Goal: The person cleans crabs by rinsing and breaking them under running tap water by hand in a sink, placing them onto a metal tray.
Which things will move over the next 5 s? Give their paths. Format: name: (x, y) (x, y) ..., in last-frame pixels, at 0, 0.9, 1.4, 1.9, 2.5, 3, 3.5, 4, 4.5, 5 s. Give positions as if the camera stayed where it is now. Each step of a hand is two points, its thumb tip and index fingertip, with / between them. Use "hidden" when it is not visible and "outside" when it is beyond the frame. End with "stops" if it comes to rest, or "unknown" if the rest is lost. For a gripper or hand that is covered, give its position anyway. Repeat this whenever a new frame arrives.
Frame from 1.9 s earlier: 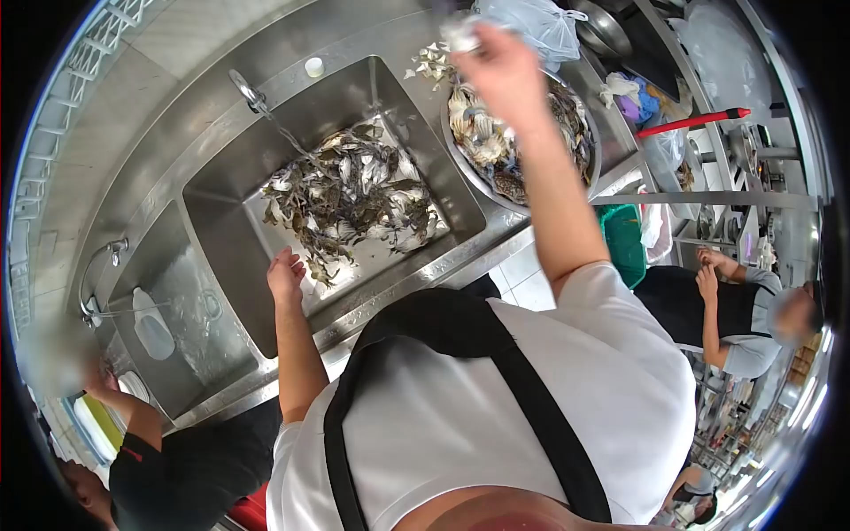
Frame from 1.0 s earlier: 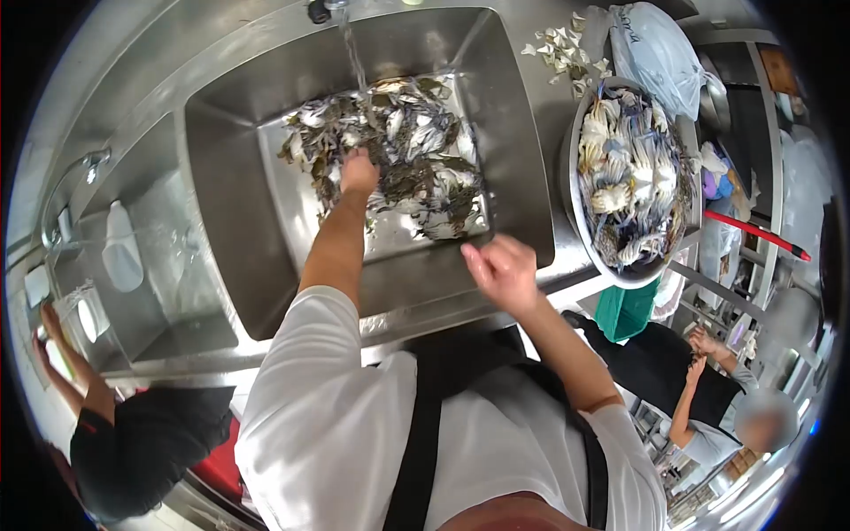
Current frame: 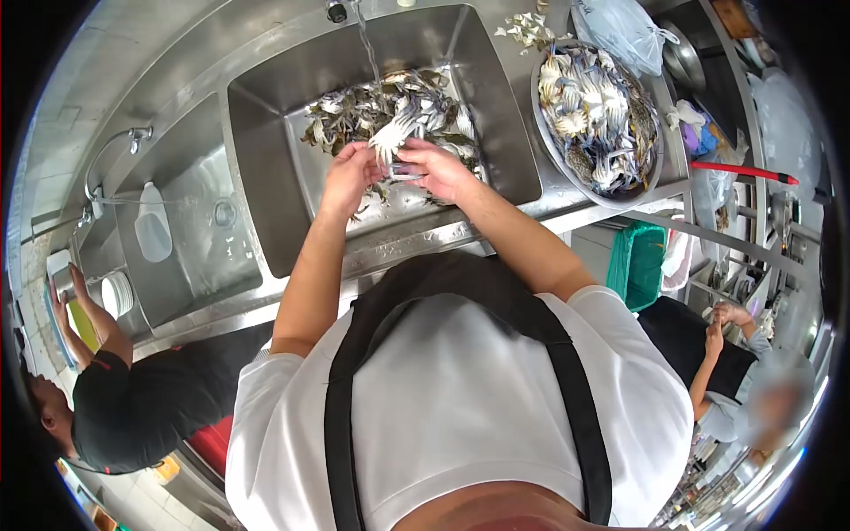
white-bellied crab with blue legs: (392, 138) (413, 106) (402, 116) (455, 113) (413, 70) (363, 34) (362, 33) (361, 42) (393, 24) (401, 50)
left hand: (371, 149)/(373, 146) (391, 121)/(385, 106) (383, 119)/(383, 114) (405, 101)/(412, 101) (383, 22)/(384, 21) (353, 36)/(351, 39) (357, 39)/(359, 39) (352, 36)/(357, 38) (392, 18)/(387, 22) (388, 42)/(390, 38)
right hand: (403, 151)/(399, 146) (410, 126)/(407, 116) (404, 129)/(403, 119) (445, 125)/(449, 126) (408, 80)/(417, 75) (370, 40)/(364, 32) (376, 35)/(373, 38) (390, 52)/(381, 53) (421, 78)/(417, 89) (397, 34)/(388, 39)

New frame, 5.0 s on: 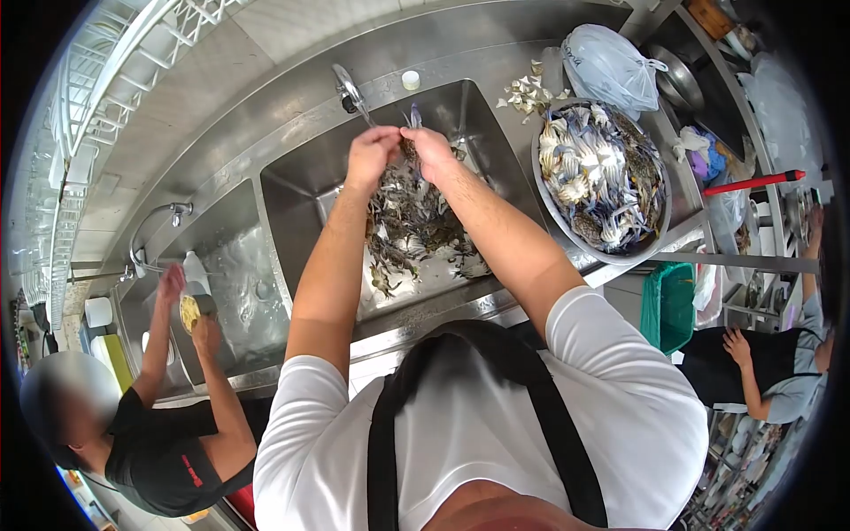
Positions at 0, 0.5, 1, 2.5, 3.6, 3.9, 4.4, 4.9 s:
white-bellied crab with blue legs: (409, 141) (390, 139) (379, 148) hidden hidden hidden hidden hidden
speckled brown crab with white belly: hidden hidden hidden hidden (381, 235) (414, 244) (425, 260) (427, 252)
left hand: (396, 135)/(398, 131) (386, 138)/(384, 136) (355, 164)/(363, 161) (376, 265)/(378, 264) (395, 254)/(396, 248) (403, 251)/(399, 240) (424, 271)/(419, 264) (422, 260)/(418, 252)
right hand: (404, 126)/(397, 131) (404, 118)/(385, 128) (371, 143)/(369, 139) (601, 134)/(615, 120) (475, 278)/(479, 270) (430, 254)/(428, 247) stops

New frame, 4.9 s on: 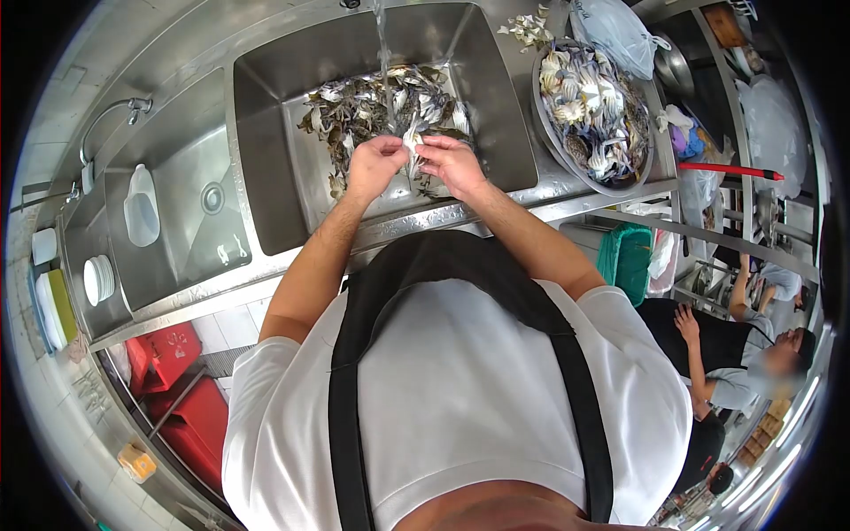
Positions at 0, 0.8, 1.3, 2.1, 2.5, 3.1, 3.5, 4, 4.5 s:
speckled brown crab with white belly: (412, 143) (400, 134) (399, 138) (396, 139) (395, 140) (397, 138) (400, 137) (407, 138) (440, 139)
left hand: (407, 150)/(402, 144) (392, 146)/(390, 141) (391, 148)/(392, 145) (388, 148)/(388, 146) (385, 147)/(384, 146) (387, 145)/(384, 146) (387, 143)/(385, 140) (385, 135)/(387, 135) (494, 34)/(485, 30)
right hand: (421, 147)/(418, 141) (408, 137)/(407, 131) (403, 141)/(403, 137) (402, 144)/(404, 137) (401, 144)/(402, 139) (403, 142)/(404, 137) (412, 142)/(410, 136) (400, 146)/(406, 146) (430, 142)/(443, 141)

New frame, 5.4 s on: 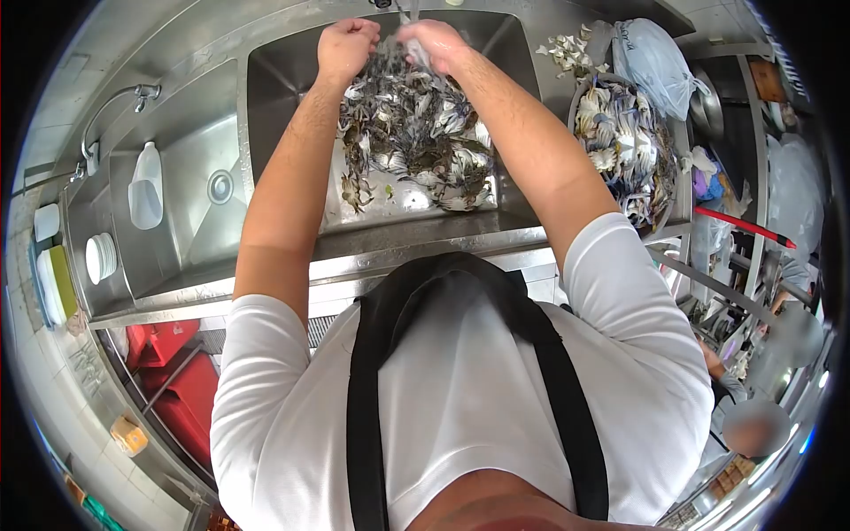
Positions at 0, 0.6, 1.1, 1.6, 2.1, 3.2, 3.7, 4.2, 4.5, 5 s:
speckled brown crab with white belly: (414, 50) (423, 44) (398, 48) (378, 74) (384, 73) (587, 57) (625, 208) (616, 205) stops
left hand: (375, 25)/(378, 28) (413, 33)/(414, 33) (402, 43)/(399, 31) (384, 70)/(377, 62) (389, 73)/(382, 65) (414, 20)/(413, 15) (416, 42)/(418, 42) (369, 176)/(368, 173) (427, 184)/(430, 179) (425, 187)/(425, 172)
right hand: (391, 37)/(402, 37) (421, 17)/(406, 21) (425, 19)/(419, 21) (405, 23)/(395, 17) (394, 31)/(395, 23) (581, 69)/(592, 54) (635, 218)/(640, 202) (616, 216)/(629, 206) (611, 216)/(629, 207) (536, 188)/(547, 174)

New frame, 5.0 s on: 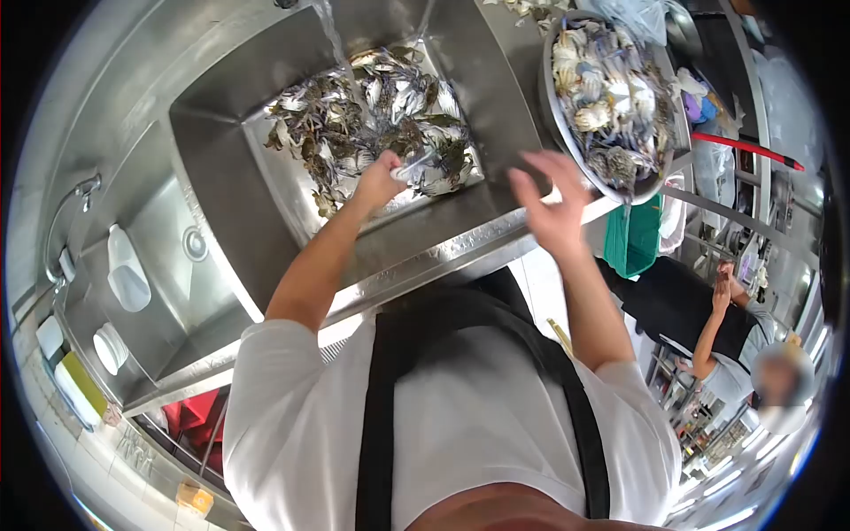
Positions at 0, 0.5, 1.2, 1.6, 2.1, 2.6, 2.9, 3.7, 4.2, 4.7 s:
white-bellied crab with long blue claws: (412, 166) (391, 147) (392, 117) (396, 122) (388, 125) (396, 136) (398, 160) (393, 108) (399, 116) (326, 43)
left hand: (400, 186)/(395, 170) (388, 168)/(381, 131) (379, 128)/(377, 111) (382, 136)/(384, 119) (379, 139)/(384, 123) (375, 147)/(376, 135) (370, 138)/(378, 128) (349, 93)/(353, 88) outside (304, 15)/(307, 11)
right hand: (528, 176)/(538, 157) (413, 137)/(399, 133) (416, 141)/(406, 112) (422, 132)/(416, 118) (410, 139)/(406, 126) (417, 139)/(410, 125) (418, 144)/(403, 138) (388, 113)/(385, 115) (398, 101)/(399, 100) (306, 47)/(306, 43)

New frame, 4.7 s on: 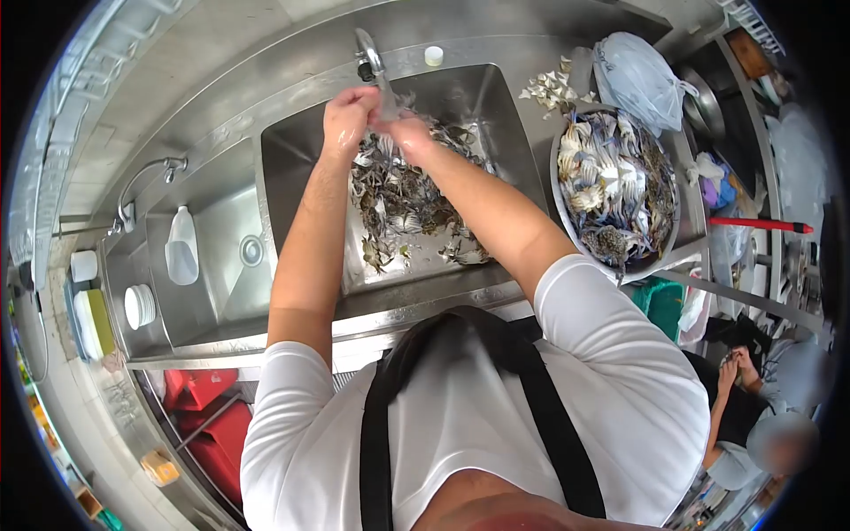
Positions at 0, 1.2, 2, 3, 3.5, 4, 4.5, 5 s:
white-bellied crab with long blue claws: (390, 119) (672, 176) hidden hidden hidden hidden hidden hidden
crab with cream-yellow belly: hidden hidden (374, 251) (425, 225) (434, 222) (432, 221) (452, 223) (451, 205)
left hand: (376, 97)/(379, 94) (396, 112)/(398, 111) (373, 254)/(362, 256) (411, 231)/(409, 222) (418, 228)/(417, 218) (423, 228)/(422, 219) (437, 215)/(441, 213) (520, 107)/(517, 101)
right hand: (376, 120)/(376, 116) (659, 183)/(674, 175) (634, 262)/(640, 250) (426, 237)/(427, 229) (432, 239)/(435, 228) (435, 233)/(433, 230) (457, 219)/(452, 216) (453, 192)/(450, 192)

